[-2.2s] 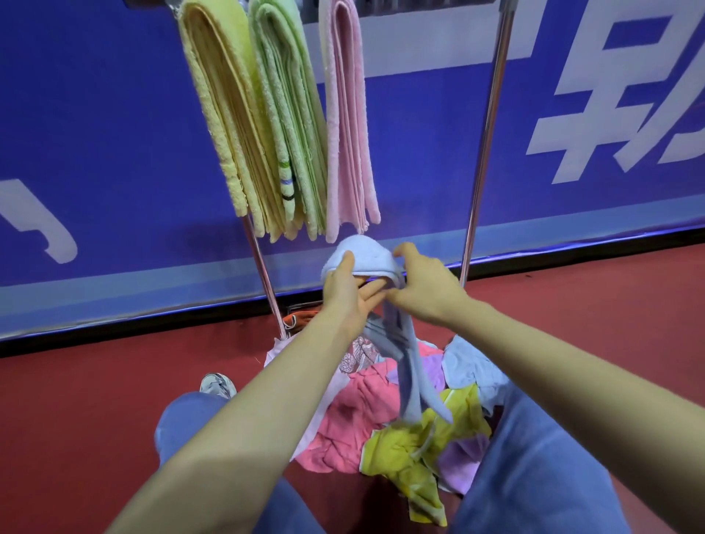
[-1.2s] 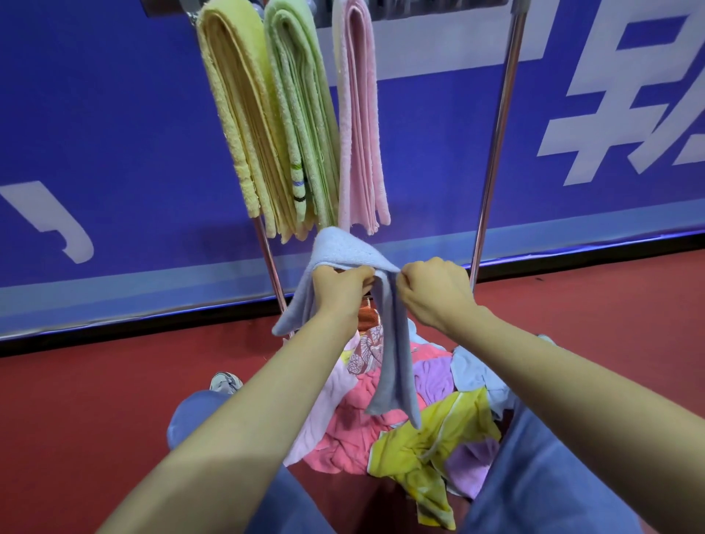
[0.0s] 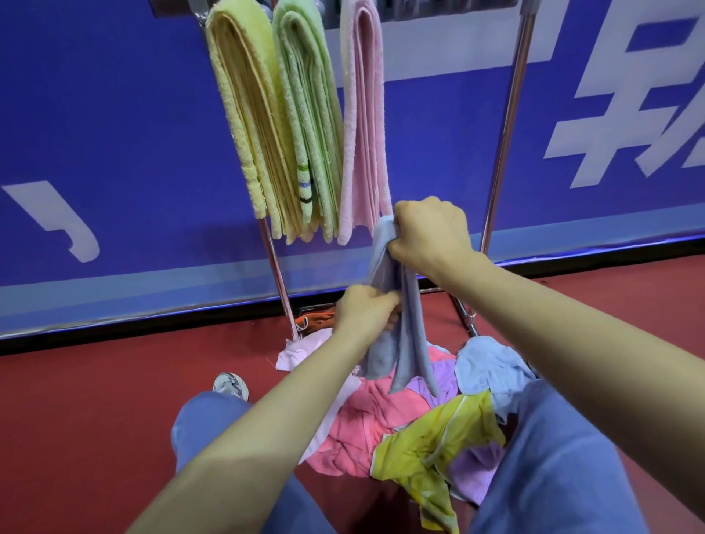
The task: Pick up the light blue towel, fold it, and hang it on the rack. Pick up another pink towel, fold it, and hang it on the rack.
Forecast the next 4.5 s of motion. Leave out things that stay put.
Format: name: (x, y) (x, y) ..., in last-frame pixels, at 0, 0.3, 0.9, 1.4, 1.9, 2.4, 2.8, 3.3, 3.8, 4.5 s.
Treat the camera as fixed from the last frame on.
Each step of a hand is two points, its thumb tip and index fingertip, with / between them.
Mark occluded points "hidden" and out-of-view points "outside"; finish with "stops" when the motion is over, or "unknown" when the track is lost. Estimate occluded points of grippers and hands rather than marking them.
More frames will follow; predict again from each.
light blue towel: (401, 295) (406, 306) (394, 296) (410, 194) (344, 40) (340, 69) outside (350, 54) (359, 121) (359, 121)
pale pink towel: (308, 352) (308, 352) (308, 352) (308, 352) (308, 352) (308, 352) (308, 352) (308, 352) (308, 352) (342, 342)
left hand: (400, 295)/(398, 310) (393, 237)/(381, 225) (368, 246)/(362, 224) (392, 149)/(387, 130) outside (335, 9)/outside (339, 98)/(335, 84) (351, 178)/(348, 166) (375, 351)/(387, 352) (350, 395)/(348, 391)
right hand: (407, 236)/(412, 229) (413, 232)/(418, 225) (395, 226)/(404, 221) (412, 169)/(421, 162) outside (380, 3)/outside (385, 69)/(389, 65) (380, 147)/(386, 152) (419, 335)/(418, 336) (389, 403)/(389, 403)

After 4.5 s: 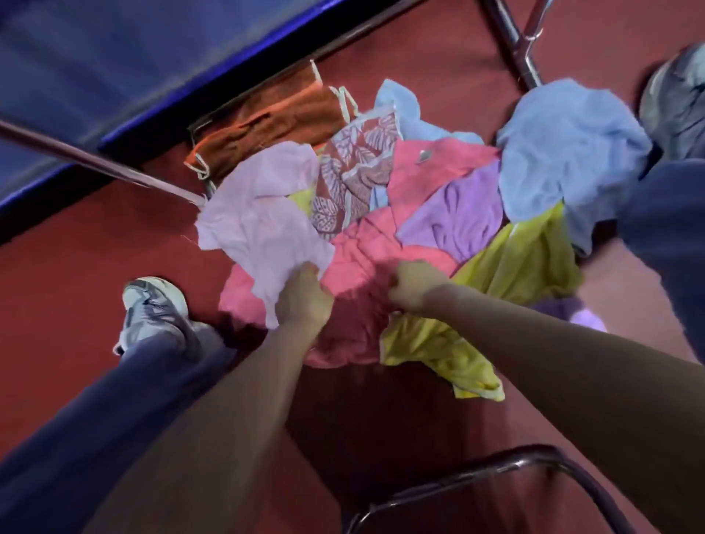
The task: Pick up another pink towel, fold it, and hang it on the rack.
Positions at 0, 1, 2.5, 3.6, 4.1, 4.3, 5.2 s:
pale pink towel: (264, 226) (297, 249) (470, 269) (352, 303) (399, 276) (416, 287) (385, 301)
left hand: (321, 287)/(317, 275) (386, 355)/(394, 360) unknown
right hand: (389, 291)/(389, 281) (411, 354)/(363, 342) unknown

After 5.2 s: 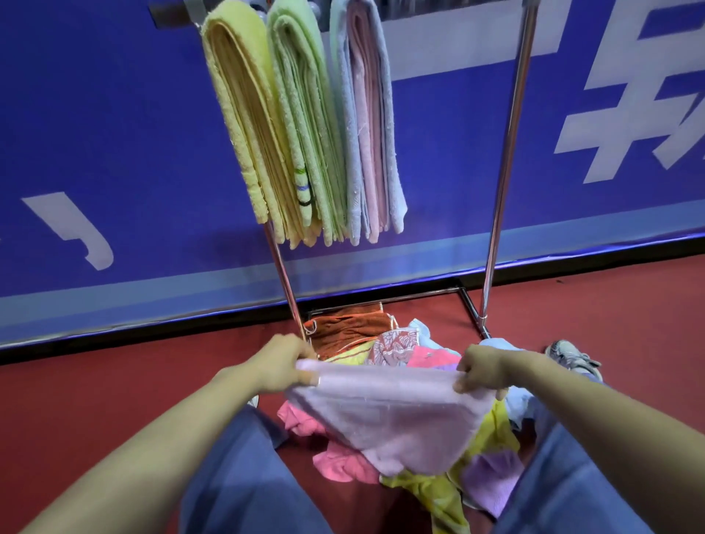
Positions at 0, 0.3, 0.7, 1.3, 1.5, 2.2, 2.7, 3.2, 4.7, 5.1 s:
pale pink towel: (394, 413) (389, 287) (398, 367) (394, 398) (388, 397) (396, 393) (396, 394) (394, 394) (396, 389) (396, 385)
left hand: (314, 383)/(304, 375) (285, 155)/(285, 156) (319, 412)/(319, 406) (352, 412)/(332, 405) (365, 402)/(358, 401) (384, 381)/(373, 383) (376, 385)/(385, 363) (372, 385)/(384, 364) (365, 378)/(379, 366) (363, 377)/(379, 367)
right hand: (463, 388)/(473, 393) (468, 140)/(465, 150) (471, 390)/(468, 389) (432, 378)/(425, 368) (416, 370)/(407, 366) (391, 382)/(388, 385) (386, 379)/(386, 375) (385, 379)/(389, 376) (415, 375)/(419, 382) (414, 361)/(419, 360)

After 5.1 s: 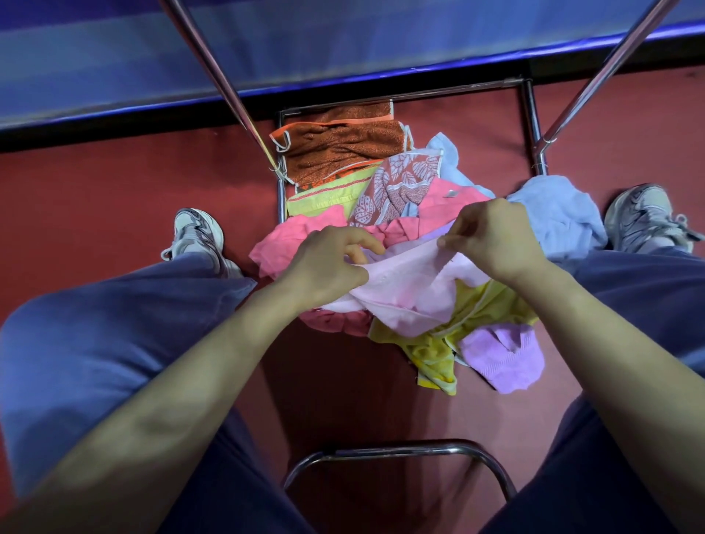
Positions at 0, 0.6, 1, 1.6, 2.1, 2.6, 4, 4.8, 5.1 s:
pale pink towel: (408, 286) (412, 287) (408, 287) (399, 304) (397, 306) (395, 308) (547, 395) hidden hidden
left hand: (356, 278)/(384, 256) (361, 282)/(397, 254) (358, 284)/(393, 257) (363, 286)/(381, 236) (368, 290)/(380, 245) (359, 282)/(381, 247) unknown
right hand: (443, 243)/(453, 244) (450, 248)/(445, 241) (437, 245)/(439, 244) (391, 286)/(391, 278) (388, 286)/(392, 277) (380, 297)/(391, 277) unknown

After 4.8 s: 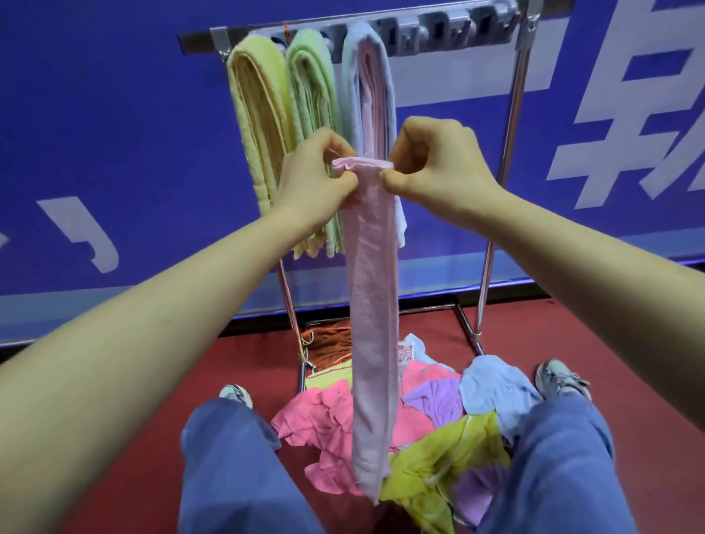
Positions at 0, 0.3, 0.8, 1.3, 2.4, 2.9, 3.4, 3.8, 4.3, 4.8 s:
pale pink towel: (372, 325) (370, 317) (385, 296) (388, 301) (418, 315) (401, 314) (414, 305) (409, 293) (424, 248) (428, 188)
left hand: (346, 180)/(349, 165) (343, 245)/(335, 229) (397, 329)/(382, 329) (380, 318)/(371, 308) (390, 276)/(391, 276) (401, 255)/(405, 251) (382, 253)/(388, 253) (422, 222)/(391, 211) (422, 110)/(423, 96) (422, 57)/(433, 36)
right hand: (382, 172)/(397, 170) (378, 175)/(392, 171) (368, 140)/(375, 137) (387, 132)/(403, 126) (391, 219)/(378, 216) (412, 273)/(422, 259) (416, 236)/(418, 220) (429, 201)/(415, 183) (439, 128)/(451, 118) (457, 58)/(451, 53)

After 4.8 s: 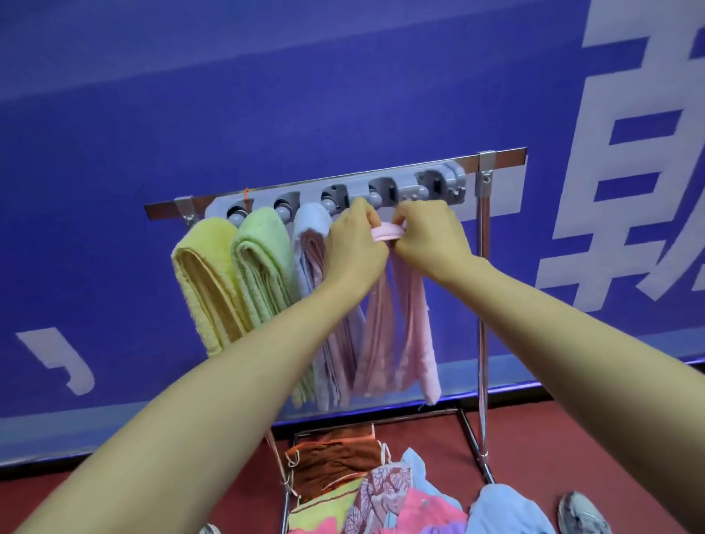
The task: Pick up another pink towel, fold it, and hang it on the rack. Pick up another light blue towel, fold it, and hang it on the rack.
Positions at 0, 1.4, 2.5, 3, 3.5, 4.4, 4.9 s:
pale pink towel: (408, 308) (362, 256) (376, 338) stops
light blue towel: (507, 512) (507, 512) (507, 512) outside (511, 531) (429, 466) (362, 440)
left hand: (366, 240)/(375, 223) (336, 314)/(333, 313) outside outside outside (335, 439)/(357, 422) (266, 316)/(235, 338)
right hand: (404, 233)/(400, 225) (414, 298)/(418, 305) outside outside outside (424, 423)/(428, 426) (461, 339)/(464, 347)

